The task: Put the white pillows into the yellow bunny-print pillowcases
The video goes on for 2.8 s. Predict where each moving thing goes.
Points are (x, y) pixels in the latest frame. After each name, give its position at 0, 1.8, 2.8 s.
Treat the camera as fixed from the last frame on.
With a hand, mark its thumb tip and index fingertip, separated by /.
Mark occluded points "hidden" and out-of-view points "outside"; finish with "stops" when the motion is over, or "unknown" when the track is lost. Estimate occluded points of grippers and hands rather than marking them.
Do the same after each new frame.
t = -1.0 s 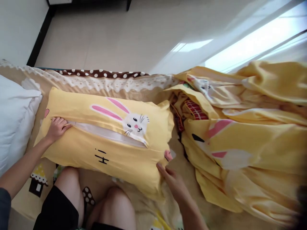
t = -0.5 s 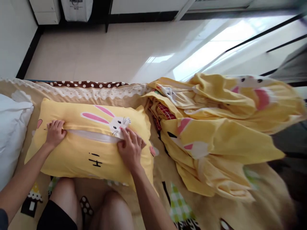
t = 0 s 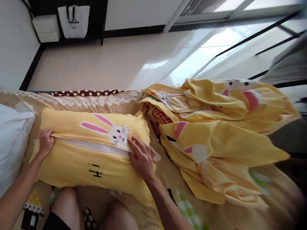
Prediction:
pillow in yellow bunny pillowcase with 'Hi' print: (94, 150) (98, 140) (94, 131)
left hand: (50, 136)/(54, 136) (40, 120)/(40, 120) (62, 136)/(59, 126)
right hand: (137, 150)/(131, 140) (149, 130)/(151, 137) (127, 127)/(133, 119)

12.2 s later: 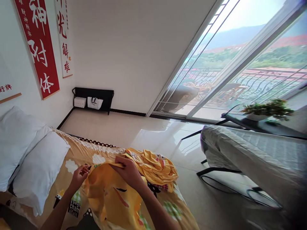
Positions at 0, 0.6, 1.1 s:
left hand: (88, 172)/(89, 169) (89, 179)/(89, 183) (95, 177)/(96, 177)
right hand: (108, 164)/(119, 169) (113, 168)/(128, 178) (119, 168)/(135, 179)

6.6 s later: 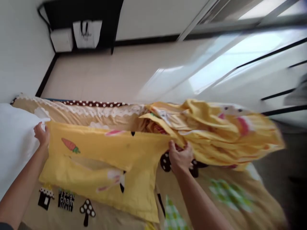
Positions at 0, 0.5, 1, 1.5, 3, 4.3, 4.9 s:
yellow bunny pillowcase with carrot print: (103, 166) (105, 161) (109, 161) (109, 162) (106, 158) (104, 168) (104, 166)
left hand: (47, 129)/(43, 125) (66, 154)/(62, 148) (67, 155)/(62, 148) (66, 155)/(61, 148) (67, 153)/(62, 147) (45, 177)/(41, 174) (87, 172)/(86, 175)
right hand: (171, 142)/(174, 144) (135, 183)/(146, 180) (135, 183)/(146, 180) (135, 183)/(146, 180) (135, 182)/(145, 180) (157, 213)/(162, 215) (95, 176)/(97, 180)

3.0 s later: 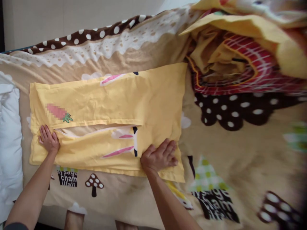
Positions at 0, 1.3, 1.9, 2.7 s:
yellow bunny pillowcase with carrot print: (108, 125) (108, 137) (108, 135) (108, 130)
left hand: (54, 131)/(45, 125) (35, 164)/(29, 162) (85, 147)/(84, 150) (84, 127)/(83, 117)
right hand: (151, 145)/(168, 140) (186, 176)/(190, 175) (96, 151)/(99, 156) (111, 113)/(111, 122)

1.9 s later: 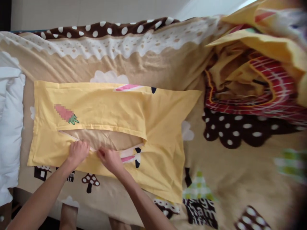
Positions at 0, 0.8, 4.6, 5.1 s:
yellow bunny pillowcase with carrot print: (110, 135) (112, 128) hidden hidden
white pillow: (11, 128) (11, 128) hidden outside
left hand: (86, 144)/(85, 147) (88, 125)/(88, 114) unknown
right hand: (98, 150)/(101, 155) (120, 114)/(117, 123) unknown

